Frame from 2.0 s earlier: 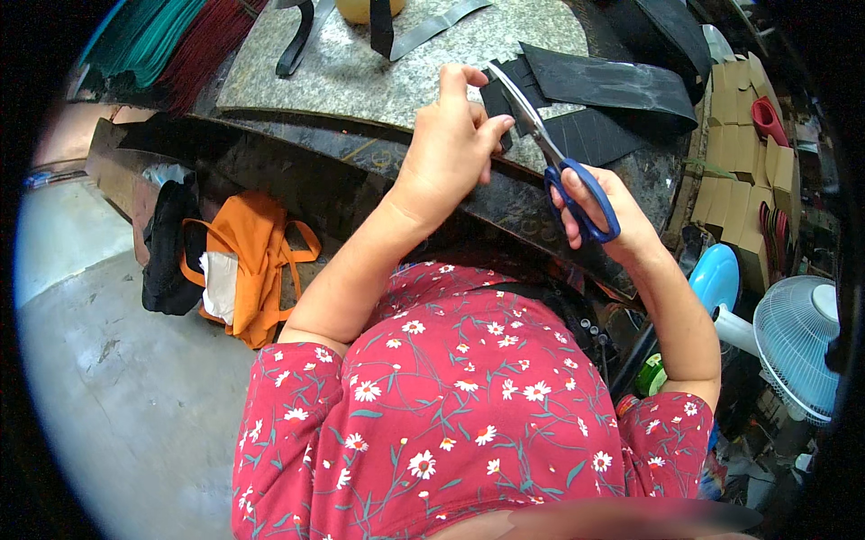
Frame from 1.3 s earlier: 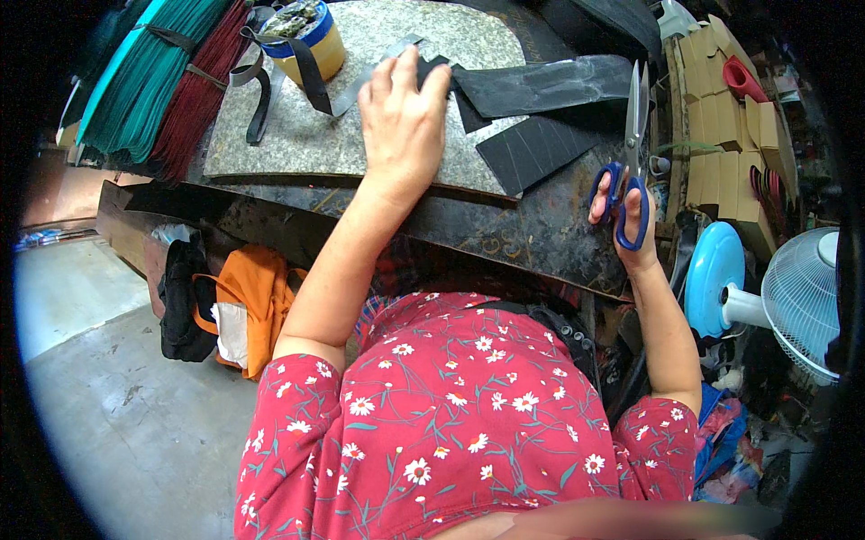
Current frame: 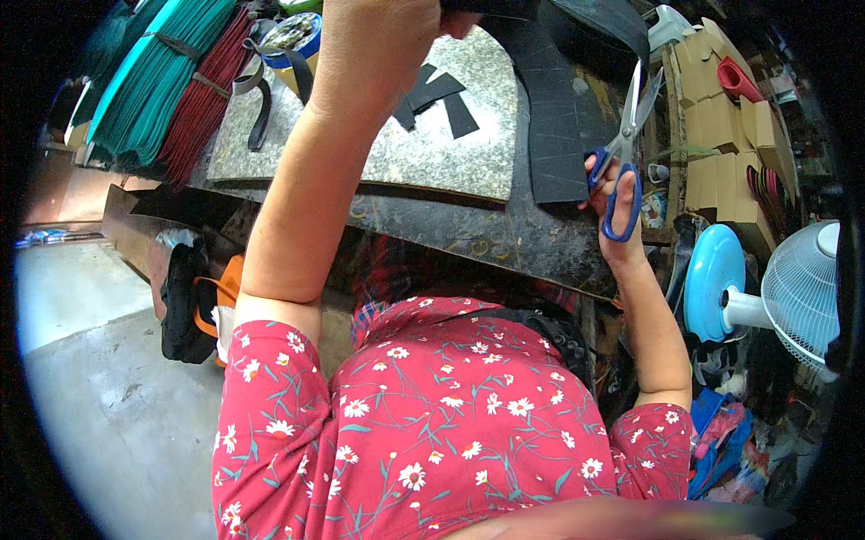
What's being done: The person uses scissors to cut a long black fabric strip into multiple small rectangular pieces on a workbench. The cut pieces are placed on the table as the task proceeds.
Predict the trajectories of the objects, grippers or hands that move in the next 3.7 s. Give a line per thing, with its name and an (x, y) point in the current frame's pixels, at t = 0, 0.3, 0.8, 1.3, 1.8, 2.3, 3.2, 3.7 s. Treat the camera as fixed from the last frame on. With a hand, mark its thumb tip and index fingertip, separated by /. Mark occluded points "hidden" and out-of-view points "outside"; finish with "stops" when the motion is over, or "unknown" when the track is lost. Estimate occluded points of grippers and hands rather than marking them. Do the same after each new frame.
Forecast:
blue-handled scissors: (623, 151) (620, 121) (782, 116) (632, 97) (602, 177) (568, 259) (536, 241) (537, 244)
long black fabric strip: (543, 74) (556, 78) (572, 128) (520, 143) (543, 144) (549, 144) (549, 140) (549, 132)
right hand: (621, 168)/(594, 159) (580, 151)/(598, 135) (755, 103)/(776, 105) (611, 117)/(609, 98) (612, 201)/(588, 212) (588, 290)/(573, 299) (547, 271)/(545, 283) (549, 270)/(551, 291)

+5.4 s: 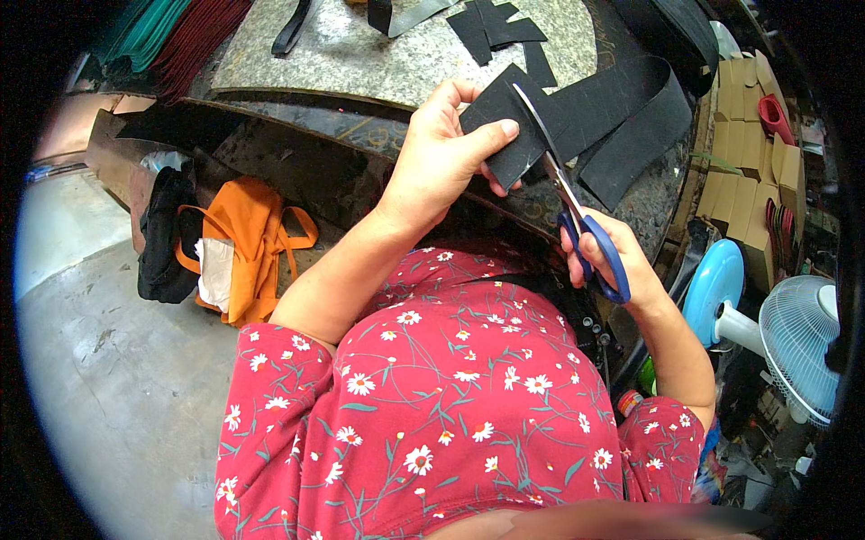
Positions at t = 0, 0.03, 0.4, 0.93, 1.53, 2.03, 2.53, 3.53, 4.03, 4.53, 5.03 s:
blue-handled scissors: (568, 196) (567, 196) (566, 179) (561, 120) (564, 182) (562, 176) (561, 120) (622, 237) (608, 214) (584, 188) (582, 194)
long black fabric strip: (635, 101) (635, 101) (635, 101) (635, 101) (635, 101) (635, 101) (635, 101) (632, 100) (621, 89) (622, 102) (620, 100)
small black fabric piece: (508, 124) (508, 124) (511, 124) (494, 64) (502, 100) (502, 95) (507, 60) hidden hidden hidden hidden
left hand: (515, 126)/(498, 104) (515, 125)/(497, 104) (519, 120)/(503, 98) (476, 74)/(464, 66) (497, 101)/(478, 90) (497, 103)/(481, 94) (505, 61)/(477, 34) (536, 151)/(527, 105) (524, 103)/(512, 71) (528, 116)/(511, 87) (533, 122)/(517, 92)
right hand: (580, 234)/(563, 239) (581, 234)/(564, 241) (580, 213)/(563, 234) (563, 142)/(562, 174) (566, 220)/(560, 222) (574, 219)/(573, 232) (567, 136)/(569, 173) (636, 266)/(618, 282) (628, 249)/(595, 264) (589, 224)/(573, 234) (595, 222)/(577, 250)

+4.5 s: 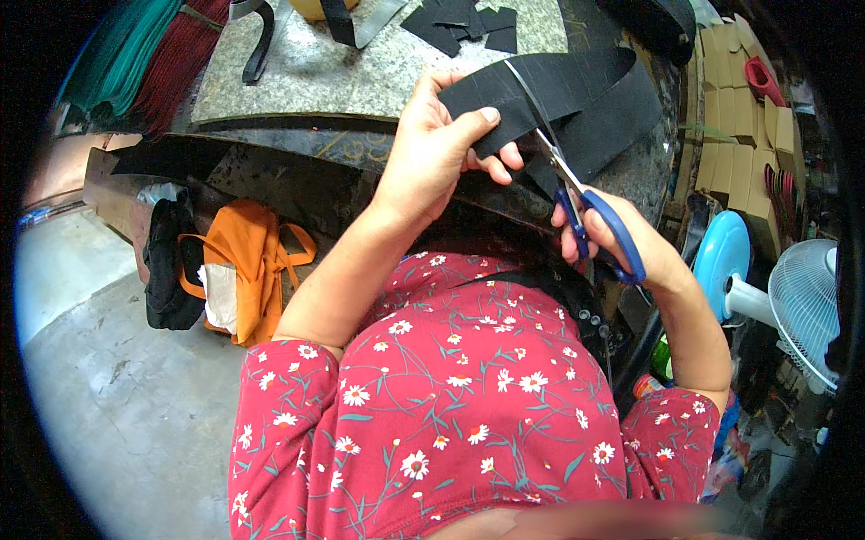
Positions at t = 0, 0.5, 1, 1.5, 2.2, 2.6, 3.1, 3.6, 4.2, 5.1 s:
blue-handled scissors: (568, 175) (566, 182) (557, 169) (559, 184) (553, 177) (547, 150) (566, 85) (611, 217) (582, 190) (570, 182)
small black fabric piece: hidden hidden (487, 113) (479, 84) (483, 90) (485, 82) hidden hidden hidden hidden
left hand: (498, 109)/(480, 82) (504, 115)/(487, 85) (482, 109)/(477, 92) (482, 89)/(459, 71) (492, 94)/(466, 76) (499, 82)/(467, 62) (475, 32)/outside (521, 117)/(500, 72) (493, 98)/(470, 76) (511, 105)/(483, 75)
right hand: (575, 213)/(563, 224) (582, 210)/(568, 240) (568, 189)/(560, 224) (563, 223)/(557, 230) (564, 216)/(561, 236) (553, 175)/(553, 204) (580, 94)/(563, 144) (634, 250)/(614, 270) (602, 217)/(578, 242) (576, 216)/(564, 233)

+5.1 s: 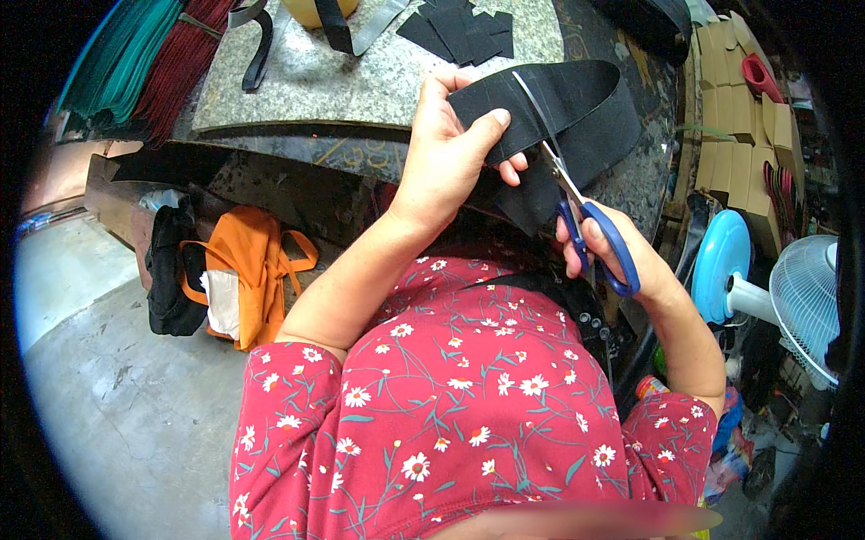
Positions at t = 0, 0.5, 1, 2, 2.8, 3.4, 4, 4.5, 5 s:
blue-handled scissors: (569, 186) (566, 171) (580, 171) (558, 176) (547, 83) (660, 166) (658, 214) (687, 187) (592, 220)
long black fabric strip: (585, 94) (589, 90) (596, 89) (596, 89) (596, 89) (598, 95) (594, 129) (576, 89) (559, 94)
small black fabric piece: hidden hidden (479, 78) (503, 90) (475, 30) hidden hidden hidden hidden
left hand: (508, 110)/(480, 81) (513, 112)/(489, 89) (478, 88)/(454, 60) (503, 99)/(472, 69) (474, 31)/outside (535, 118)/(510, 84) (500, 96)/(487, 85) (472, 110)/(462, 99) (493, 123)/(477, 95)
right hand: (575, 220)/(564, 237) (582, 198)/(562, 225) (590, 205)/(566, 225) (570, 220)/(562, 234) (564, 82)/(548, 138) (654, 189)/(646, 205) (682, 253)/(639, 252) (718, 217)/(660, 228) (616, 251)/(586, 263)

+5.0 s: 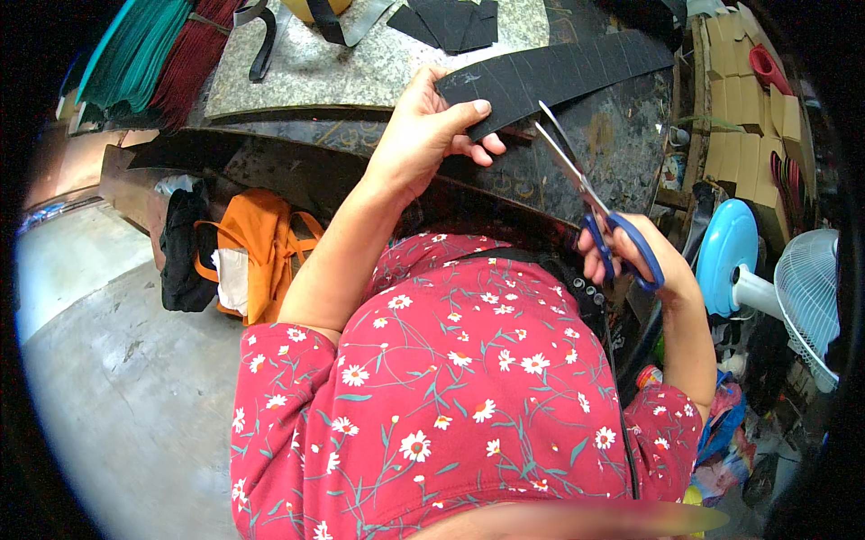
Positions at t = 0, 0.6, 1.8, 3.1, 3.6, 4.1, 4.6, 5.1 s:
blue-handled scissors: (593, 201) (564, 169) (580, 150) (553, 161) (530, 69) (628, 144) (604, 204) (574, 157)
long black fabric strip: (554, 74) (565, 85) (587, 65) (587, 65) (587, 65) (587, 65) (575, 43) (573, 72)
small black fabric piece: hidden hidden (475, 80) (496, 82) (465, 17) hidden hidden hidden
left hand: (491, 103)/(477, 77) (506, 109)/(485, 81) (477, 81)/(465, 58) (499, 88)/(474, 66) (486, 22)/outside (484, 23)/(460, 12) (515, 77)/(487, 47) (511, 83)/(489, 53)
right hand: (615, 232)/(588, 245) (565, 202)/(565, 219) (595, 180)/(570, 205) (567, 194)/(559, 216) (542, 78)/(545, 126) (647, 163)/(614, 196) (623, 229)/(601, 253) (579, 186)/(568, 206)

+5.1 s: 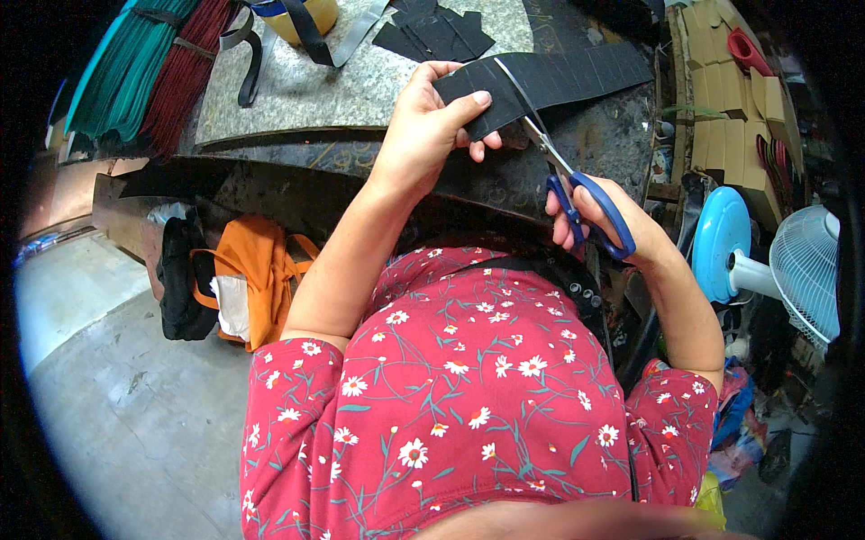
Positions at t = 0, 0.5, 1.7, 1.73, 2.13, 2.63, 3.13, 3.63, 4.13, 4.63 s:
blue-handled scissors: (557, 162) (556, 162) (540, 157) (540, 156) (539, 157) (532, 145) (517, 96) (591, 154) (594, 156) (602, 191)
small black fabric piece: hidden hidden (481, 80) (481, 81) (483, 85) (468, 75) (444, 37) hidden hidden hidden
small black fabric piece: hidden hidden hidden hidden hidden hidden hidden hidden (486, 44) (437, 27)
left hand: (490, 95)/(467, 67) (498, 98)/(477, 74) (476, 86)/(453, 66) (476, 86)/(452, 66) (481, 86)/(458, 68) (478, 80)/(450, 61) (453, 53)/(418, 18) (483, 57)/(482, 34) (493, 55)/(485, 38) (495, 119)/(462, 80)
right hand: (563, 190)/(555, 211) (570, 184)/(556, 215) (547, 194)/(544, 208) (545, 194)/(543, 208) (549, 190)/(541, 208) (547, 167)/(537, 198) (531, 103)/(525, 149) (605, 162)/(583, 201) (619, 179)/(583, 207) (627, 213)/(597, 239)

